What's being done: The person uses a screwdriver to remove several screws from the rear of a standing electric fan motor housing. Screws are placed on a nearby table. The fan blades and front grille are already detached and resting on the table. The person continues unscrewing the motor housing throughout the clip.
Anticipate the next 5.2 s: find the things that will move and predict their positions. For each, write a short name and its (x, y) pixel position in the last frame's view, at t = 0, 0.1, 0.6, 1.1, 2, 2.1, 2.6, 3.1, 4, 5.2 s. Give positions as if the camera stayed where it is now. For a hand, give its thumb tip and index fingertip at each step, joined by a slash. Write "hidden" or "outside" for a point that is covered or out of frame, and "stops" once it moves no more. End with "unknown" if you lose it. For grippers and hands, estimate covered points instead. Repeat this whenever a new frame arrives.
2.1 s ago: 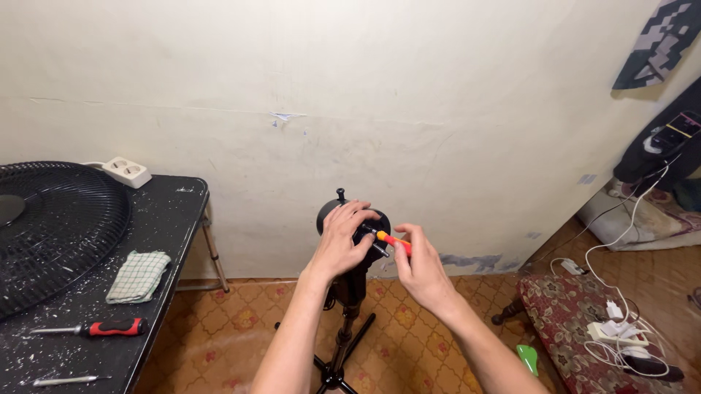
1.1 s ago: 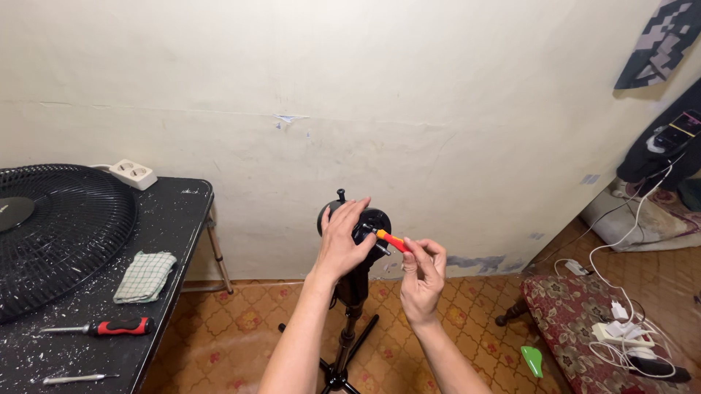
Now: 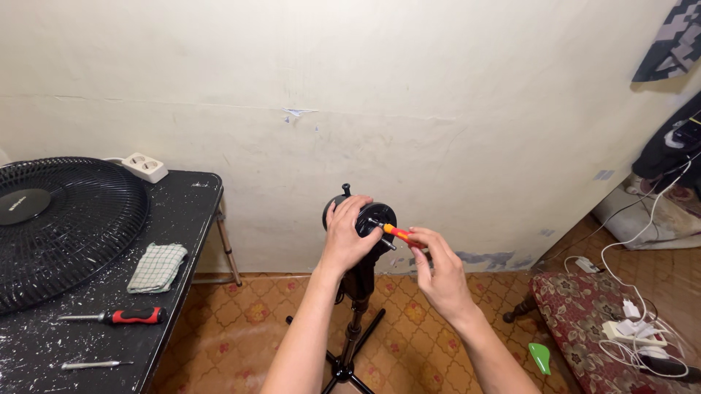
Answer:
left hand: (378, 230)/(369, 202) (377, 230)/(369, 202) (376, 229)/(368, 202) (377, 231)/(368, 203) (376, 234)/(368, 205) (375, 234)/(367, 205) (374, 234)/(366, 206) (361, 233)/(376, 220) (363, 230)/(374, 198) (362, 229)/(372, 217)
right hand: (414, 247)/(412, 234) (406, 254)/(407, 241) (411, 234)/(405, 219) (400, 241)/(398, 220) (394, 243)/(389, 232) (391, 243)/(393, 226) (393, 247)/(392, 226) (394, 243)/(396, 236) (394, 241)/(397, 224) (393, 246)/(396, 228)

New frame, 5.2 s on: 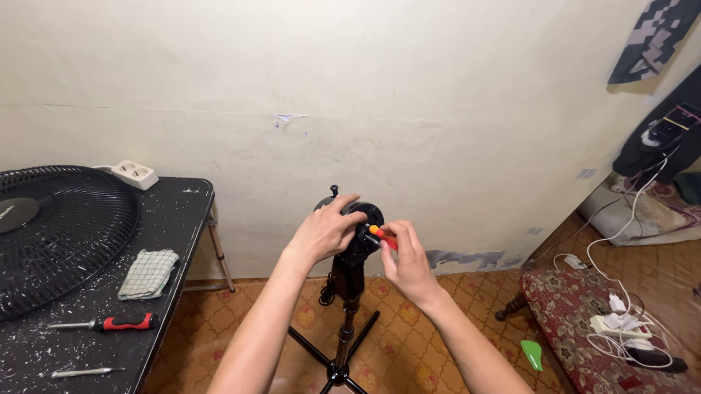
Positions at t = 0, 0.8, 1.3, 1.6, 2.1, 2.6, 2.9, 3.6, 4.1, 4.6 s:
red and yellow screwdriver: (382, 235) (385, 234) (380, 231) (379, 233) (388, 235) (397, 226) (405, 233) (414, 238) (391, 257) (399, 267)
small silver screw: hidden hidden hidden hidden hidden hidden hidden (389, 227) (368, 259) (360, 269)
left hand: (353, 228)/(362, 216) (356, 225)/(362, 218) (356, 227)/(363, 219) (355, 225)/(356, 213) (358, 221)/(359, 215) (364, 217)/(364, 212) (372, 216)/(372, 212) (382, 231)/(387, 229) (319, 225)/(376, 208) (313, 239)/(363, 211)
right hand: (382, 242)/(384, 225) (389, 240)/(387, 226) (389, 246)/(383, 225) (388, 248)/(380, 227) (393, 244)/(393, 234) (409, 243)/(396, 215) (387, 239)/(390, 228) (394, 234)/(395, 225) (383, 263)/(378, 253) (380, 264)/(372, 257)

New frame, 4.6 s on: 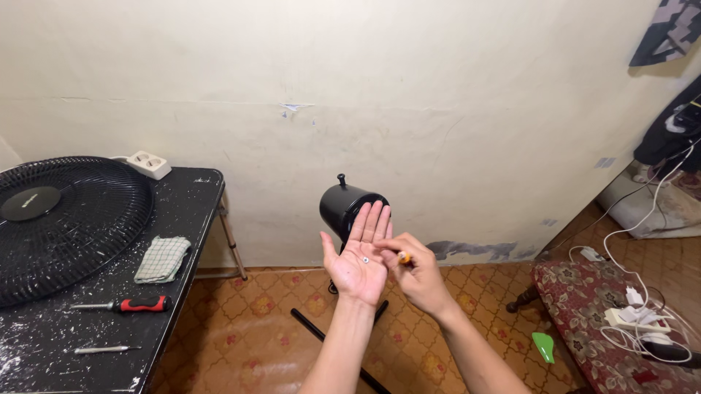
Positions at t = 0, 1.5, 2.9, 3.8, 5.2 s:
red and yellow screwdriver: (404, 258) (418, 276) (391, 266) (388, 241) (163, 330)
right hand: (385, 255)/(377, 248) (404, 271)/(387, 252) (377, 272)/(372, 265) (358, 255)/(363, 246) (142, 342)/(134, 347)

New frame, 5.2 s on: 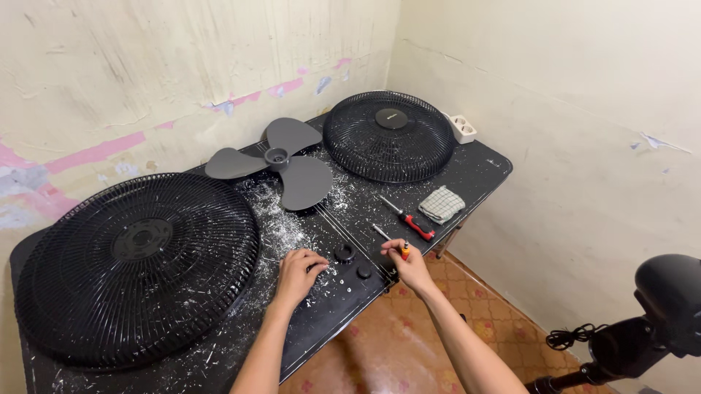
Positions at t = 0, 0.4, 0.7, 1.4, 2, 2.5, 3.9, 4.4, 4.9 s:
red and yellow screwdriver: (405, 252) (397, 252) (398, 254) (399, 254) (446, 260) (555, 297) (606, 311) (472, 243) (392, 232)
left hand: (327, 264)/(326, 262) (328, 266)/(329, 262) (326, 268)/(327, 264) (324, 267)/(325, 264) (315, 260)/(319, 255) (327, 225)/(326, 230) (600, 317)/(602, 297) (468, 235)/(462, 229) (389, 223)/(383, 206)
right hand: (390, 248)/(384, 248) (384, 252)/(378, 251) (384, 253)/(378, 251) (384, 254)/(378, 251) (428, 256)/(420, 254) (556, 295)/(544, 284) (592, 319)/(595, 302) (571, 305)/(575, 284) (621, 311)/(622, 296)

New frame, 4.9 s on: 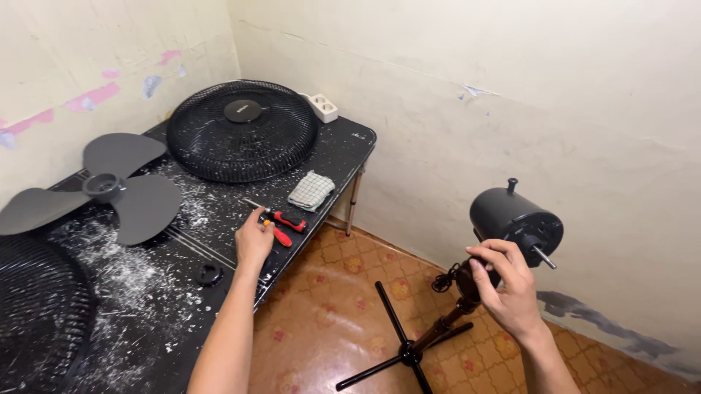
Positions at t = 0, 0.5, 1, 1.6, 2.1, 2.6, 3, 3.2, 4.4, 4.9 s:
red and yellow screwdriver: (276, 232) (270, 233) (272, 233) (270, 236) (263, 238) stops
left hand: (272, 223)/(262, 206) (260, 224)/(257, 220) (255, 233)/(272, 227) (255, 232)/(267, 228) (251, 236)/(256, 228) (246, 251)/(251, 254) (240, 249)/(249, 248) (258, 227)/(266, 219) (491, 301)/(459, 249) (482, 305)/(475, 256)
right hand: (473, 262)/(471, 248) (484, 274)/(480, 261) (496, 277)/(491, 265) (497, 280)/(493, 268) (504, 280)/(500, 270) (530, 276)/(527, 266) (558, 273)/(554, 265) (580, 274)/(583, 264) (510, 274)/(535, 244) (515, 280)/(548, 249)

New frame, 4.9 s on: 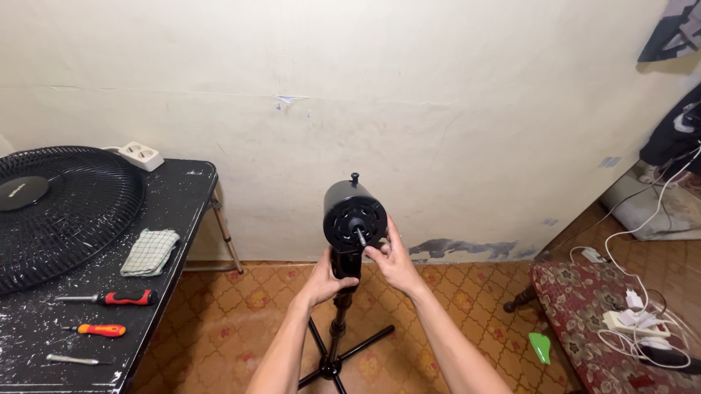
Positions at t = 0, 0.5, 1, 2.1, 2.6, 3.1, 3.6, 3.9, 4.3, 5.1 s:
black fan stand with motor housing: (347, 264) (344, 267) (346, 272) (339, 267) (335, 274) (331, 277) (317, 267) stops
thin silver screwdriver: (74, 359) (74, 359) (74, 359) (74, 359) (74, 359) (74, 359) (74, 359) (74, 359) (78, 359) (259, 265)
left hand: (358, 280)/(339, 240) (354, 280)/(334, 245) (360, 280)/(335, 253) (351, 278)/(330, 249) (327, 269)/(293, 223) (322, 271)/(293, 219) (164, 314)/(172, 302) (67, 370)/(94, 344) (88, 353)/(101, 342) (277, 262)/(271, 253)
right hand: (368, 247)/(383, 209) (358, 259)/(384, 215) (355, 260)/(372, 217) (358, 246)/(362, 216) (357, 242)/(361, 220) (359, 242)/(369, 217) (326, 274)/(323, 268) (304, 280)/(299, 274) (307, 284)/(301, 278) (312, 291)/(310, 263)

